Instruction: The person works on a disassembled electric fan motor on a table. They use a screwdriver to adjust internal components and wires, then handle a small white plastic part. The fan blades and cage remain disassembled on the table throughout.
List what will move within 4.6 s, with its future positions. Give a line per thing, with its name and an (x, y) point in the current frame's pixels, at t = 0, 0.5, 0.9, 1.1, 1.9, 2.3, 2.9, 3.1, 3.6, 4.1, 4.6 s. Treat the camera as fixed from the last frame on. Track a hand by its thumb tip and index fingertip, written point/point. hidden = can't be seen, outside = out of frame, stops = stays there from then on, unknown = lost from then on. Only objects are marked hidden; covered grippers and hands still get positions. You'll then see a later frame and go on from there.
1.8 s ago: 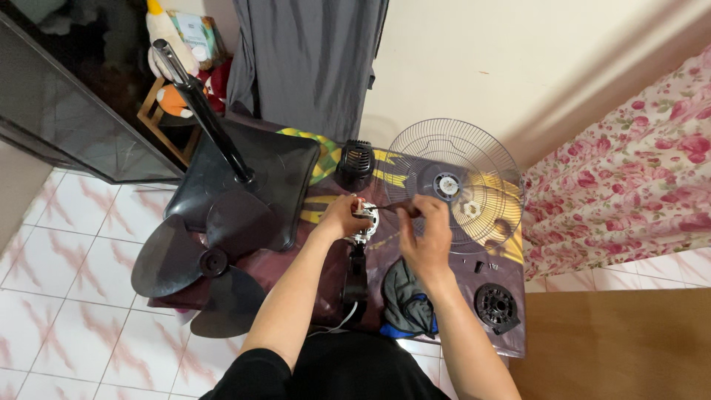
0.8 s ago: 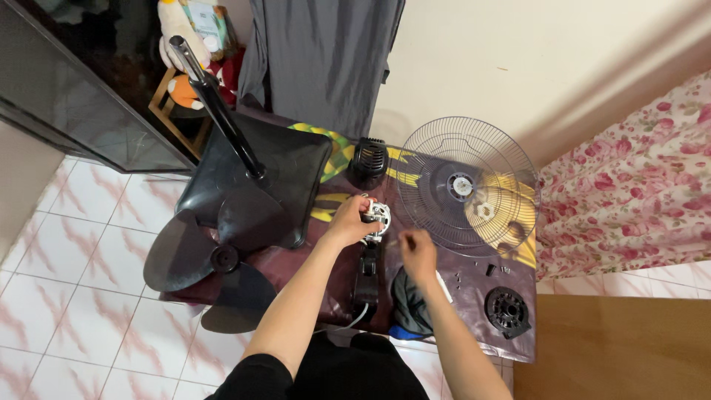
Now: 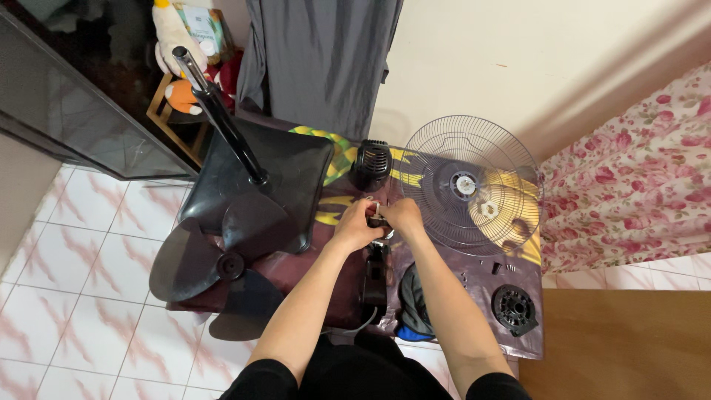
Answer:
silver fan motor: (378, 227) (378, 223) (378, 225) (374, 226) (346, 223) (340, 223) (339, 224) (339, 224) (346, 221) stops
gray and white fan gearbox: (377, 216) (378, 213) (379, 215) (379, 216) (375, 224) (382, 230) (381, 236) (380, 237) (387, 247) (427, 263) (463, 249)
left hand: (387, 232)/(374, 205) (383, 229)/(371, 208) (382, 231)/(370, 210) (374, 227)/(374, 208) (353, 241)/(332, 212) (343, 240)/(322, 214) (342, 242)/(320, 213) (342, 242)/(321, 214) (371, 265)/(366, 223) (438, 291)/(434, 240) (489, 270)/(468, 243)
right hand: (380, 209)/(391, 219) (404, 239)/(410, 236) (400, 233)/(401, 227) (381, 231)/(388, 214) (379, 232)/(382, 221) (389, 237)/(386, 229) (389, 245)/(386, 239) (389, 245)/(385, 239) (395, 260)/(393, 245) (434, 270)/(433, 247) (474, 276)/(468, 274)

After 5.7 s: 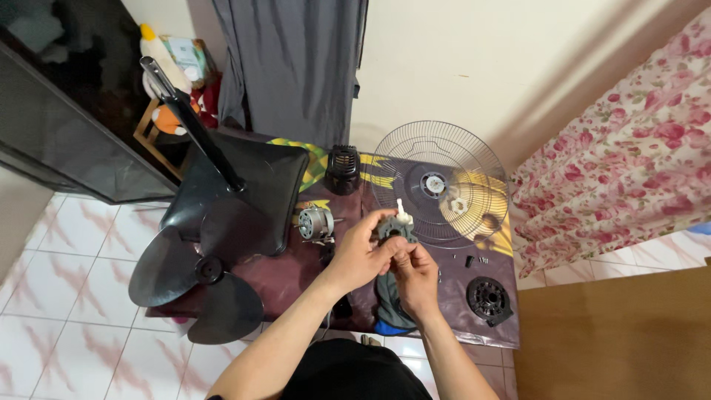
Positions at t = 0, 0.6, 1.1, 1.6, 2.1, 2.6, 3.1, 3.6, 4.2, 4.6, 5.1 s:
left hand: (402, 242)/(400, 218) (399, 246)/(393, 212) (394, 245)/(390, 214) (391, 226)/(382, 206) (393, 234)/(390, 212) (393, 232)/(387, 204) (399, 241)/(392, 210) (404, 245)/(396, 204) (403, 242)/(395, 205) (404, 236)/(398, 205) (404, 234)/(395, 206)
right hand: (400, 253)/(393, 253) (421, 211)/(408, 217) (409, 211)/(400, 223) (377, 250)/(392, 238) (399, 237)/(391, 241) (393, 241)/(385, 242) (409, 240)/(403, 237) (409, 254)/(400, 252) (396, 253)/(387, 257) (404, 246)/(397, 247) (398, 250)/(389, 250)

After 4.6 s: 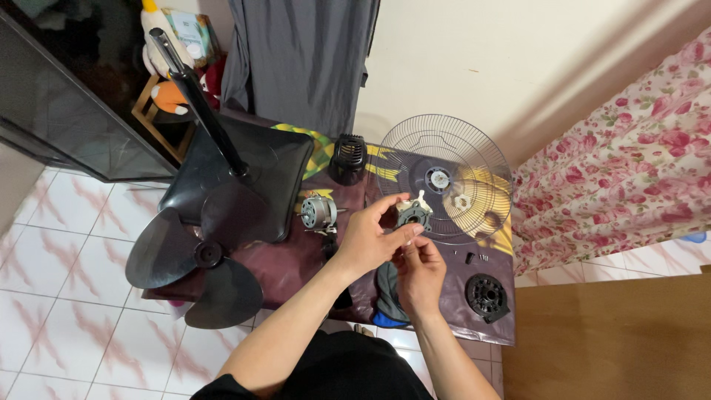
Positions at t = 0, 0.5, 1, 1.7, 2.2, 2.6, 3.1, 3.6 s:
left hand: (418, 229)/(411, 199) (417, 227)/(408, 199) (412, 226)/(405, 201) (419, 227)/(414, 198) (416, 227)/(411, 200) (414, 226)/(410, 198) (401, 220)/(407, 197) (402, 225)/(404, 198)

